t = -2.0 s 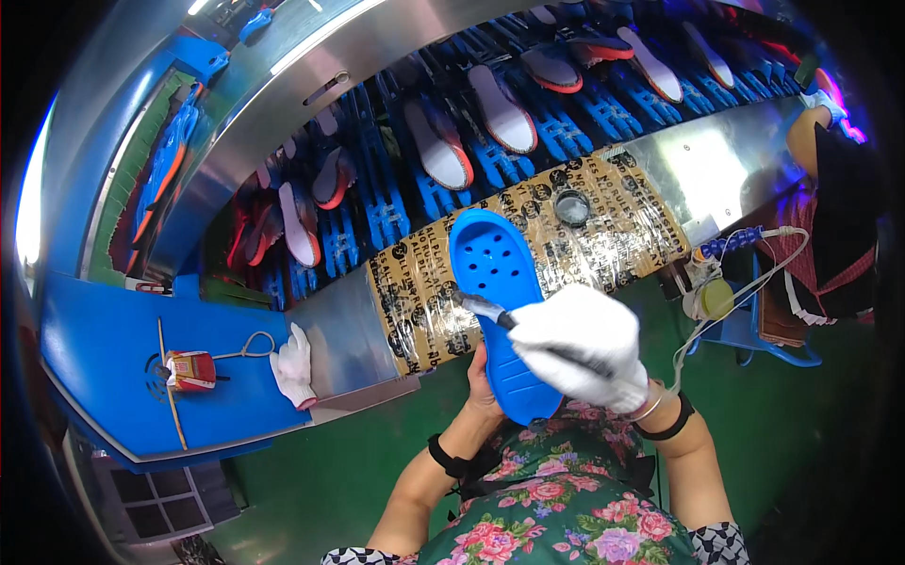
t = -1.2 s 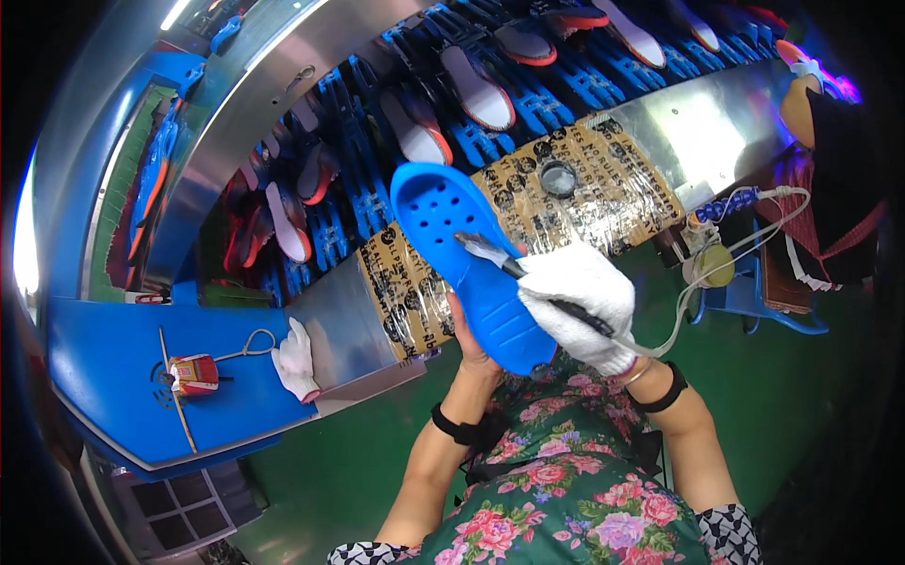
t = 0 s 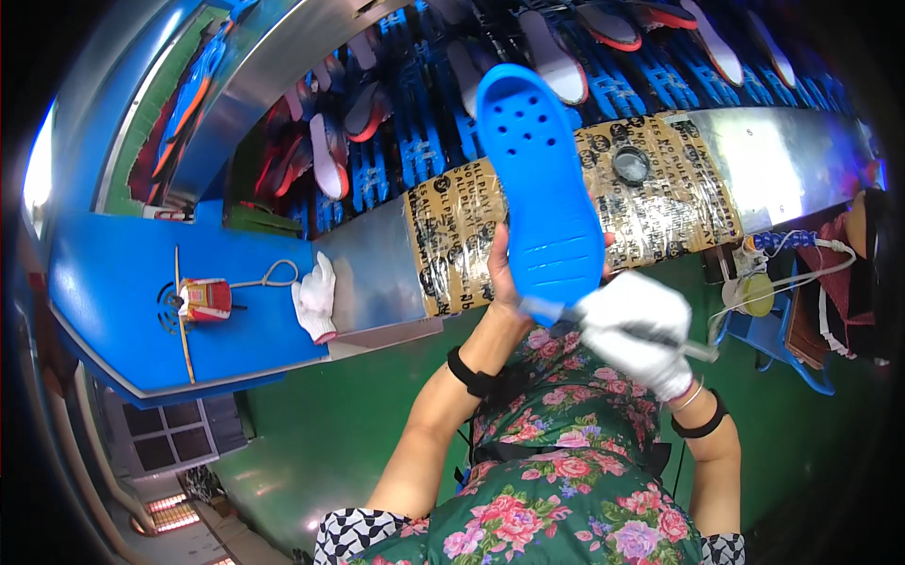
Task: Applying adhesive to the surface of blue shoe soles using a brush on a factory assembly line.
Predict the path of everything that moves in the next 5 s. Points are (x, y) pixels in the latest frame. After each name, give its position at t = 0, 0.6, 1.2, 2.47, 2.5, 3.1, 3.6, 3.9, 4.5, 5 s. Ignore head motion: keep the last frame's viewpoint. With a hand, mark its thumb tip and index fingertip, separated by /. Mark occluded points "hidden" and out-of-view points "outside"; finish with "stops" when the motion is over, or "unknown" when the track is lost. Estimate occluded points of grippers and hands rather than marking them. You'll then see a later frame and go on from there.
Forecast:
adhesive brush with hose: (587, 319) (551, 347) (582, 317) (611, 203) (596, 223) (580, 248) (581, 252) (580, 251) (576, 240) (585, 234)
blue shoe sole: (542, 195) (521, 180) (567, 197) (558, 240) (555, 237) (170, 107) (187, 61) stops
blue shoe sole: hidden hidden hidden (166, 115) (166, 115) (166, 115) (166, 115) (194, 97) (182, 101) (138, 135)
left hand: (488, 218)/(576, 190) (465, 202)/(558, 177) (472, 193)/(579, 193) (519, 248)/(577, 247) (515, 248)/(572, 247) (125, 175)/(192, 69) (179, 137)/(154, 162) (203, 120)/(166, 147) (184, 110)/(170, 126) (191, 166)/(150, 196)
right hand: (589, 334)/(589, 320) (567, 365)/(565, 357) (591, 349)/(593, 334) (618, 239)/(617, 226) (605, 251)/(602, 238) (593, 255)/(594, 237) (592, 257)/(592, 240) (591, 254)/(590, 240) (585, 243)/(588, 229) (596, 238)/(598, 222)

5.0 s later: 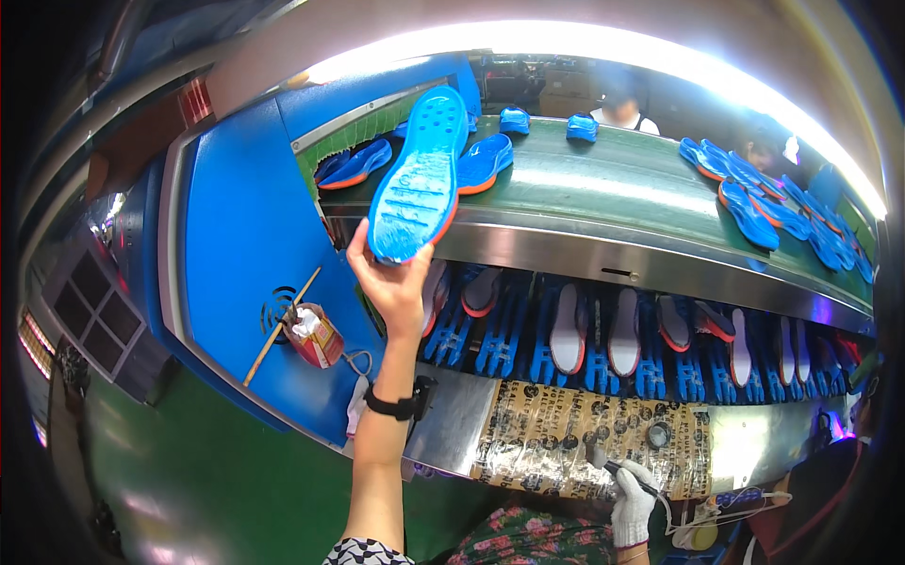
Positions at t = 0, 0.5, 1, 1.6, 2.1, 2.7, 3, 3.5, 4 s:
adhesive brush with hose: (615, 469) (613, 469) (610, 466) (609, 469) (613, 474) (644, 472) (649, 474) (673, 458) (649, 465)
blue shoe sole: (421, 177) (415, 176) (410, 175) (405, 160) (393, 160) stops
blue shoe sole: (748, 213) (748, 213) (748, 213) (748, 213) (748, 213) (748, 213) (738, 208) (597, 275) (593, 470)
right hand: (622, 474)/(626, 464) (620, 472)/(626, 463) (619, 471)/(622, 461) (617, 473)/(622, 465) (621, 480)/(625, 472) (650, 477)/(651, 470) (655, 478)/(656, 470) (680, 465)/(682, 454) (643, 480)/(654, 467)

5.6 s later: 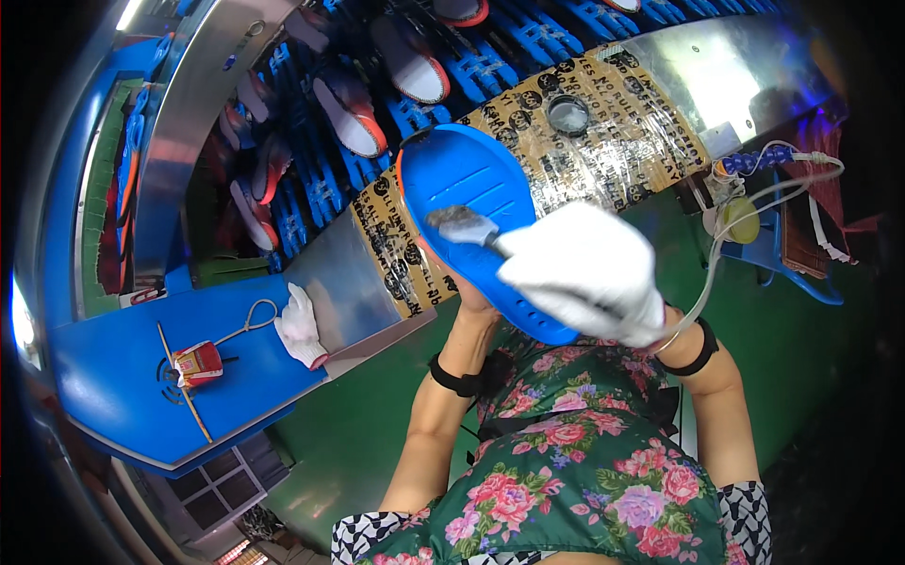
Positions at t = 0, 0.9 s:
adhesive brush with hose: (501, 244) (503, 292)
blue shoe sole: (481, 233) (431, 199)
left hand: (416, 248)/(492, 211) (374, 228)/(480, 199)
right hand: (528, 291)/(507, 271) (523, 320)/(513, 315)

